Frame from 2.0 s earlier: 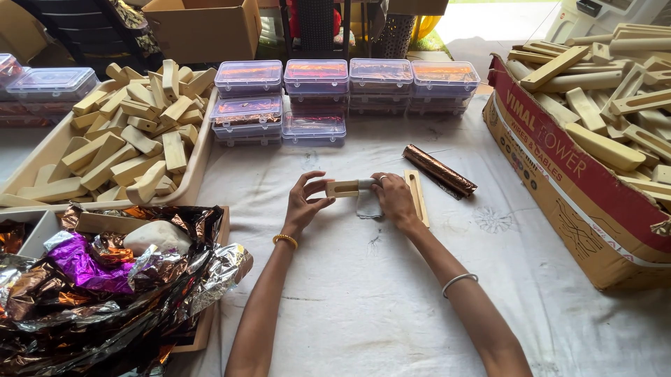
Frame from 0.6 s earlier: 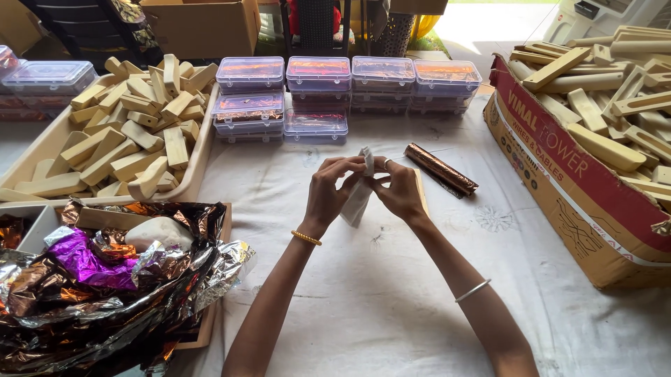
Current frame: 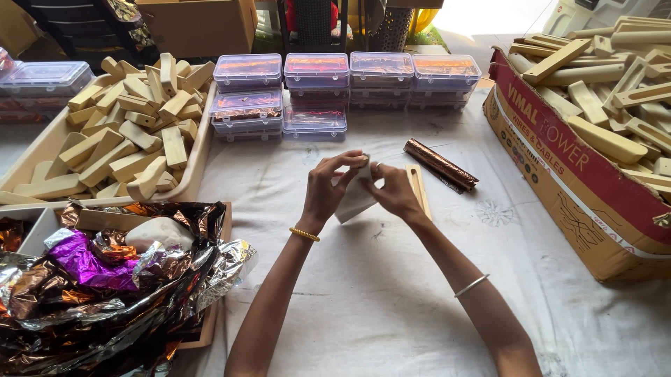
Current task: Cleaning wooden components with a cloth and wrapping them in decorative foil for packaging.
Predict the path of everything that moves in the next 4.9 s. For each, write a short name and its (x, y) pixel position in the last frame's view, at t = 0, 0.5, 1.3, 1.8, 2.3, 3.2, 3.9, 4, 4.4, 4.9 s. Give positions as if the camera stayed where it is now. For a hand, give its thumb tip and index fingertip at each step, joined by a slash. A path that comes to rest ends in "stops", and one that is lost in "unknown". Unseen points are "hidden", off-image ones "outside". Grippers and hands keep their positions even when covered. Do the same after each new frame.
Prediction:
slotted wooden block: (359, 176) (356, 178) (357, 184) (353, 189) (359, 196) (357, 201) (361, 204) (364, 200) (368, 185) (355, 192)
small grey cloth: (356, 197) (354, 208) (415, 137) (353, 173) (360, 184) (362, 198) (369, 207) (371, 200) (401, 156) (358, 185)
left hand: (357, 171)/(363, 159) (357, 170)/(359, 154) (358, 171)/(356, 161) (363, 187)/(365, 184) (372, 193)/(374, 197) (368, 195)/(366, 204) (368, 201)/(368, 205) (376, 209)/(371, 202) (372, 205)/(353, 192) (359, 206)/(341, 183)
right hand: (361, 186)/(361, 176) (367, 193)/(364, 189) (404, 147)/(411, 137) (352, 185)/(352, 172) (355, 172)/(364, 178) (356, 187)/(358, 195) (353, 194)/(358, 207) (360, 181)/(362, 197) (394, 150)/(401, 155) (366, 193)/(359, 182)

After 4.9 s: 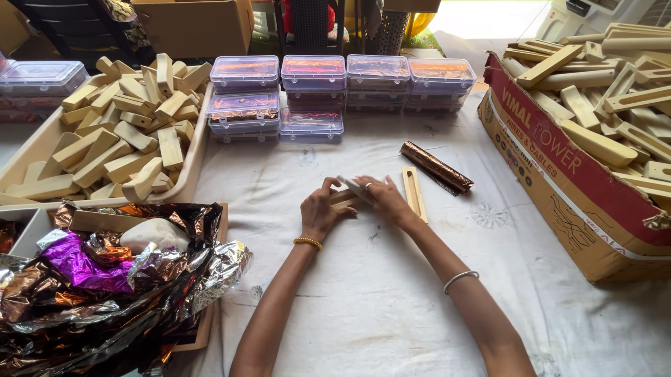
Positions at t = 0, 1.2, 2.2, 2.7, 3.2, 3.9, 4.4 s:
slotted wooden block: (351, 194) (356, 193) (370, 192) (369, 193) (372, 194) (368, 190) (350, 185)
small grey cloth: (354, 187) (357, 181) (357, 189) (351, 190) (349, 192) (340, 190) (370, 185)
left hand: (356, 208)/(338, 185) (344, 190)/(347, 180) (343, 189)/(347, 180) (340, 190)/(345, 183) (343, 191)/(346, 187) (337, 190)/(340, 186) (329, 177)/(332, 175)
right hand: (363, 196)/(356, 184) (359, 185)/(358, 169) (360, 185)/(349, 168) (354, 195)/(344, 175) (353, 192)/(345, 172) (350, 182)/(337, 170) (380, 189)/(373, 179)

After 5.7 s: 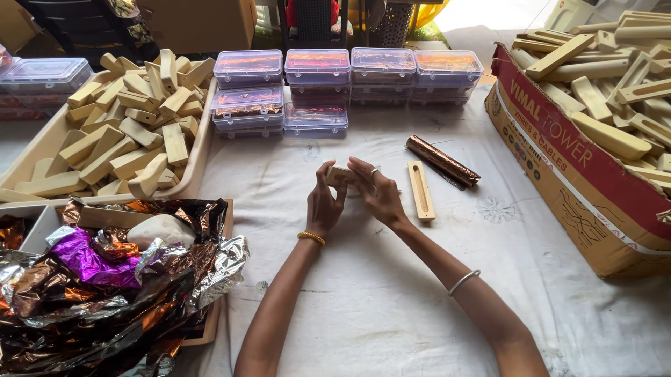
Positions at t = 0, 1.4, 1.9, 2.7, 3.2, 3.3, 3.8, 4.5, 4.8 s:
left hand: (344, 180)/(330, 161) (346, 179)/(341, 171) (347, 186)/(342, 179) (343, 185)/(341, 181) (335, 180)/(329, 177) (337, 181)/(332, 178) (337, 179)/(335, 178) (342, 182)/(338, 180) (338, 180)/(331, 177)
right hand: (356, 183)/(351, 158) (359, 181)/(366, 161) (356, 188)/(351, 169) (362, 189)/(362, 175) (373, 187)/(373, 174) (367, 186)/(366, 174) (374, 185)/(372, 173) (357, 186)/(354, 173) (368, 183)/(364, 171)

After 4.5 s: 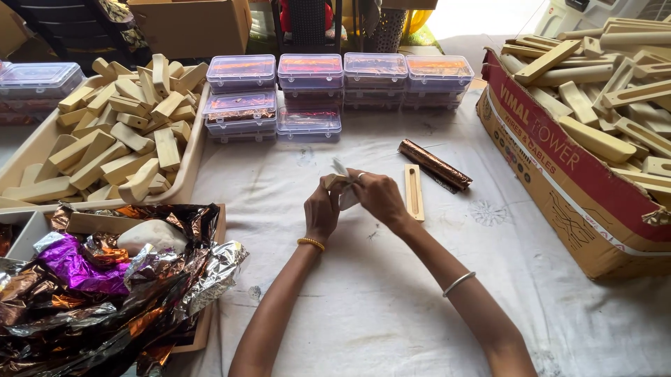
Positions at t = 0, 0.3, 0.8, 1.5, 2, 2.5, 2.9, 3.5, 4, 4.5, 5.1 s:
slotted wooden block: (338, 183) (342, 183) (327, 178) (338, 195) (329, 196) (335, 196) (355, 189) (343, 196) (365, 193) (354, 200) (341, 192)
small grey cloth: (346, 184) (362, 190) (363, 153) (349, 187) (355, 186) (354, 188) (389, 162) (358, 182) (358, 184) (358, 185) (367, 185)
left hand: (338, 183)/(333, 181) (333, 181)/(327, 178) (333, 181)/(329, 173) (348, 194)/(348, 186) (351, 196)/(352, 187) (351, 192)/(350, 184) (343, 195)/(333, 194) (334, 198)/(325, 176) (351, 195)/(350, 180) (336, 198)/(352, 176) (331, 194)/(319, 168)
right hand: (353, 187)/(350, 174) (363, 184)/(359, 172) (373, 160)/(376, 150) (344, 186)/(350, 179) (351, 188)/(355, 180) (349, 188)/(353, 176) (380, 166)/(391, 156) (357, 188)/(355, 180) (343, 202)/(341, 200) (366, 185)/(366, 185) (365, 184)/(362, 177)

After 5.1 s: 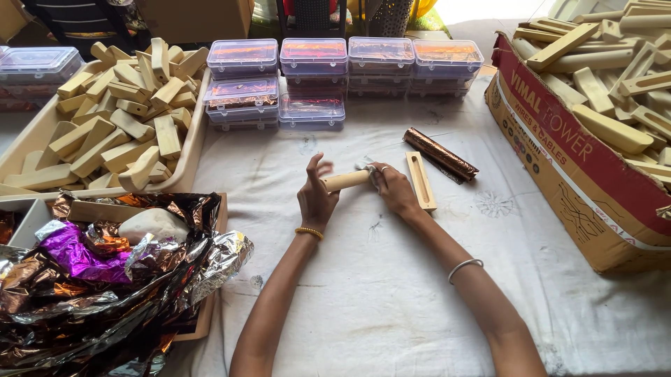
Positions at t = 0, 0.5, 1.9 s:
small grey cloth: (371, 174) (352, 175) (358, 175)
left hand: (335, 183)/(323, 156) (342, 180)/(332, 164) (346, 197)/(334, 181)
right hand: (369, 172)/(366, 165) (355, 177)/(348, 173) (368, 182)/(369, 176)

